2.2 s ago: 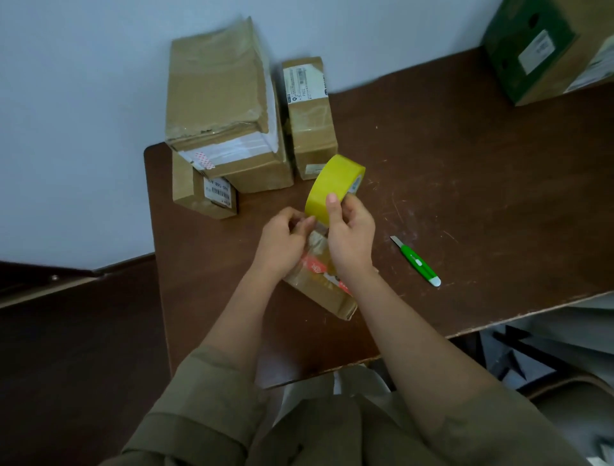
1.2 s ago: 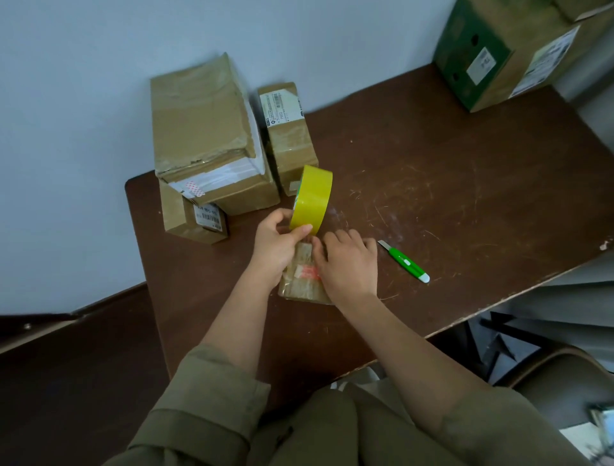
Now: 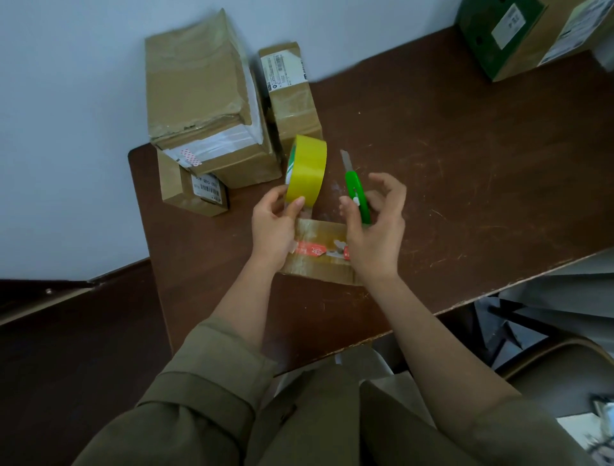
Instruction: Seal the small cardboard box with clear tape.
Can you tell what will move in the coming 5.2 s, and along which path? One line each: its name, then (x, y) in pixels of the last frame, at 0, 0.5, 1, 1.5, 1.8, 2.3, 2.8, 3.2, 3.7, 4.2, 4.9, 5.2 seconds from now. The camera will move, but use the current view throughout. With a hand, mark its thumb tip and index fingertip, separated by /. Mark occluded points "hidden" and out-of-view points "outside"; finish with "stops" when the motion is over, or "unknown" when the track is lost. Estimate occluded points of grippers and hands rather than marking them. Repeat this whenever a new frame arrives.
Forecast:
yellowish roll of clear tape: (306, 171) (307, 173) (304, 172) (303, 171) (306, 169) (299, 172) (299, 167) (325, 154) (332, 129) (349, 156) (215, 229) (227, 257)
green utility knife: (355, 190) (359, 191) (358, 203) (340, 213) (337, 212) (344, 214) (361, 216) (386, 222) (408, 196) (400, 214) (390, 238) (390, 238)
left hand: (301, 199)/(298, 188) (301, 201)/(293, 188) (299, 201)/(294, 189) (302, 204)/(294, 190) (303, 204)/(294, 190) (303, 205)/(290, 193) (303, 196)/(299, 186) (322, 188)/(312, 172) (324, 166)/(319, 149) (336, 194)/(332, 175) (212, 300)/(210, 303) (215, 303)/(212, 306)
right hand: (347, 198)/(364, 181) (361, 205)/(364, 194) (361, 185)/(360, 198) (339, 189)/(342, 215) (334, 188)/(341, 212) (350, 192)/(348, 211) (370, 197)/(365, 214) (393, 201)/(387, 214) (390, 203)/(399, 196) (346, 152)/(343, 170) (209, 283)/(200, 247) (211, 301)/(212, 278)

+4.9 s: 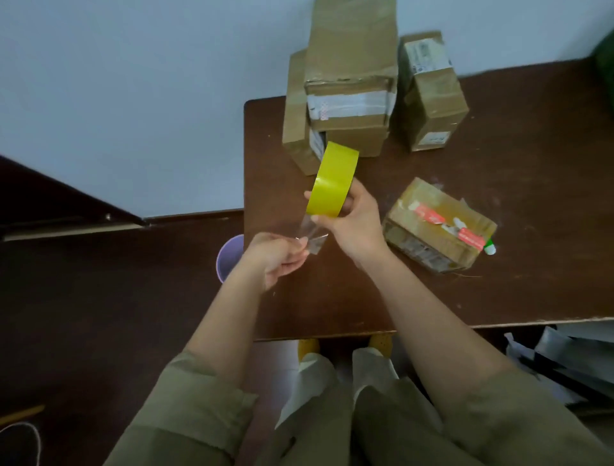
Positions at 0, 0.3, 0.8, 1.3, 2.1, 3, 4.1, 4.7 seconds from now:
yellowish roll of clear tape: (332, 180) (316, 215) (303, 222) stops
small cardboard box with red tape: (439, 226) (439, 226) (439, 226) (439, 226) (433, 220) (432, 213) (407, 224) (419, 209)
left hand: (307, 244)/(304, 245) (293, 254)/(287, 257) (290, 258)/(266, 233) (256, 218)/(242, 197) (406, 179)/(398, 181) (389, 179)/(393, 176) (377, 181)/(375, 195) (370, 171)/(382, 171)
right hand: (315, 225)/(323, 188) (294, 249)/(303, 228) (296, 262)/(300, 233) (443, 205)/(453, 186) (464, 198)/(459, 207) (489, 182)/(485, 186) (443, 195)/(432, 206) (473, 188)/(464, 183)

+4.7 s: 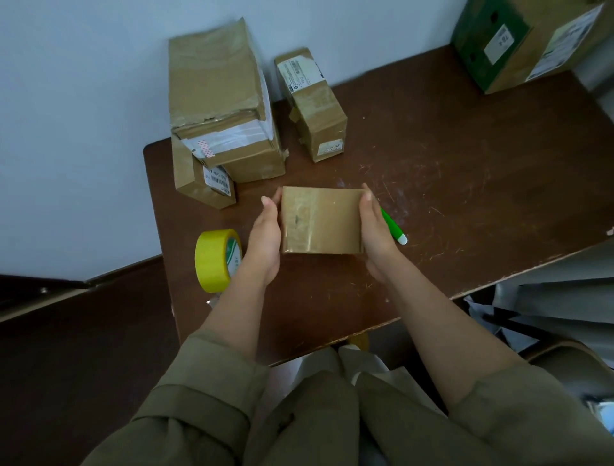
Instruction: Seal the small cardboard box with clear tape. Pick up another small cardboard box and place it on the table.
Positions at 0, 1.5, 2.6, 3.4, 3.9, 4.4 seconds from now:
small cardboard box with red tape: (321, 221) (428, 93) outside outside outside outside
left hand: (267, 195)/(284, 189) outside outside outside outside outside
right hand: (365, 189)/(363, 182) (468, 87)/(410, 111) outside outside outside outside

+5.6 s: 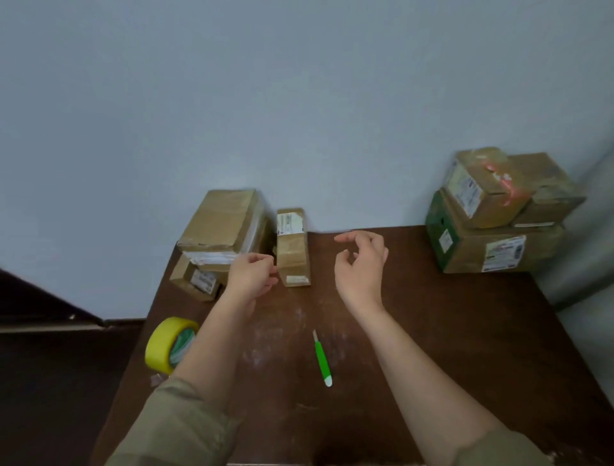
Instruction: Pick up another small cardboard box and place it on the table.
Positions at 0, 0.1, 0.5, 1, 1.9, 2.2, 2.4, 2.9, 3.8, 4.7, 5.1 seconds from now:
cardboard box with white tape and shipping label: (223, 229) (223, 229) (223, 229) (223, 229) (260, 253) (262, 312) (264, 345) (261, 360) (280, 355) (287, 350) (275, 345)
left hand: (268, 258)/(273, 259) (261, 264)/(265, 264) (228, 285)/(232, 281) (167, 239)/(162, 239) (196, 262)/(198, 271) (207, 303)/(208, 328) (215, 342)/(211, 371) (220, 353)/(217, 314) (225, 362)/(229, 353) (229, 335)/(236, 342) (213, 338)/(223, 338)
right hand: (348, 254)/(335, 239) (339, 262)/(325, 250) (298, 274)/(285, 266) (238, 245)/(257, 239) (254, 276)/(268, 275) (281, 331)/(285, 326) (288, 363)/(289, 358) (310, 381)/(306, 386) (293, 377)/(311, 366) (304, 361)/(313, 366) (311, 371)/(295, 370)

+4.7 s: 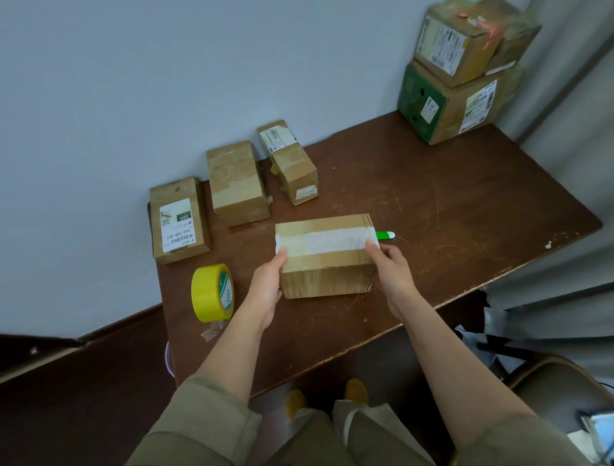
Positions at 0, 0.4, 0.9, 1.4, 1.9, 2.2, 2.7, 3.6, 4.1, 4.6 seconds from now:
green utility knife: (384, 235) (384, 235) (384, 235) (384, 235) (384, 235) (384, 235) (384, 235) (384, 235) (370, 232) (375, 238)
cardboard box with white tape and shipping label: (326, 255) (313, 256) (310, 249) (336, 253) (352, 249) (343, 253) (326, 264) (320, 247) (312, 240) (307, 253)
left hand: (283, 249)/(285, 259) (264, 262)/(269, 261) (250, 272)/(256, 275) (273, 245)/(286, 249) (294, 254)/(294, 249) (277, 232)/(296, 241) (289, 257)/(287, 244) (261, 225)/(271, 229) (284, 218)/(272, 233) (277, 243)/(280, 251)
right hand: (367, 240)/(370, 245) (378, 244)/(359, 253) (405, 231)/(374, 237) (388, 249)/(391, 244) (408, 267)/(407, 261) (402, 271)/(393, 253) (382, 257)/(376, 256) (375, 246)/(372, 240) (375, 221)/(367, 222) (370, 242)/(374, 237)

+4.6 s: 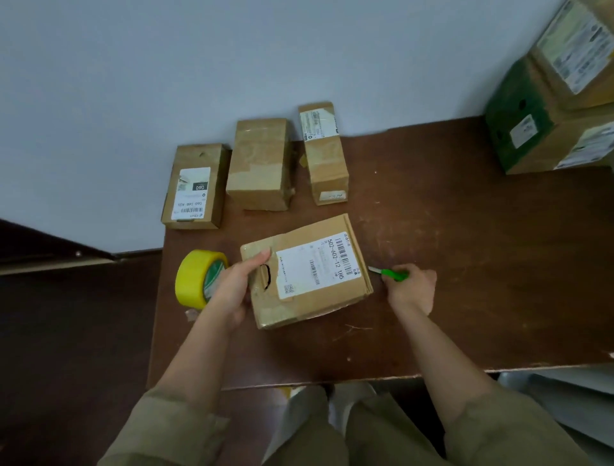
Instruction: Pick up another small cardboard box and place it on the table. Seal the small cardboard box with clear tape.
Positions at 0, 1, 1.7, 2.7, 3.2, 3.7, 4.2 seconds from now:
yellowish roll of clear tape: (201, 279) (201, 279) (201, 279) (201, 279) (201, 279) (214, 283) (222, 263)
green utility knife: (391, 274) (447, 276) stops
cardboard box with white tape and shipping label: (306, 271) (348, 253) (363, 247) (374, 236) stops
left hand: (273, 255)/(278, 259) (306, 243)/(301, 235) (312, 246)/(310, 241) (238, 257)/(240, 238) (182, 306)/(191, 294) (201, 304)/(199, 295) (200, 294)/(195, 294)
right hand: (385, 275)/(393, 270) (396, 234)/(398, 223) (407, 230)/(433, 222) (436, 251)/(430, 241) (226, 296)/(227, 275) (162, 301)/(181, 297) (189, 262)/(192, 255)

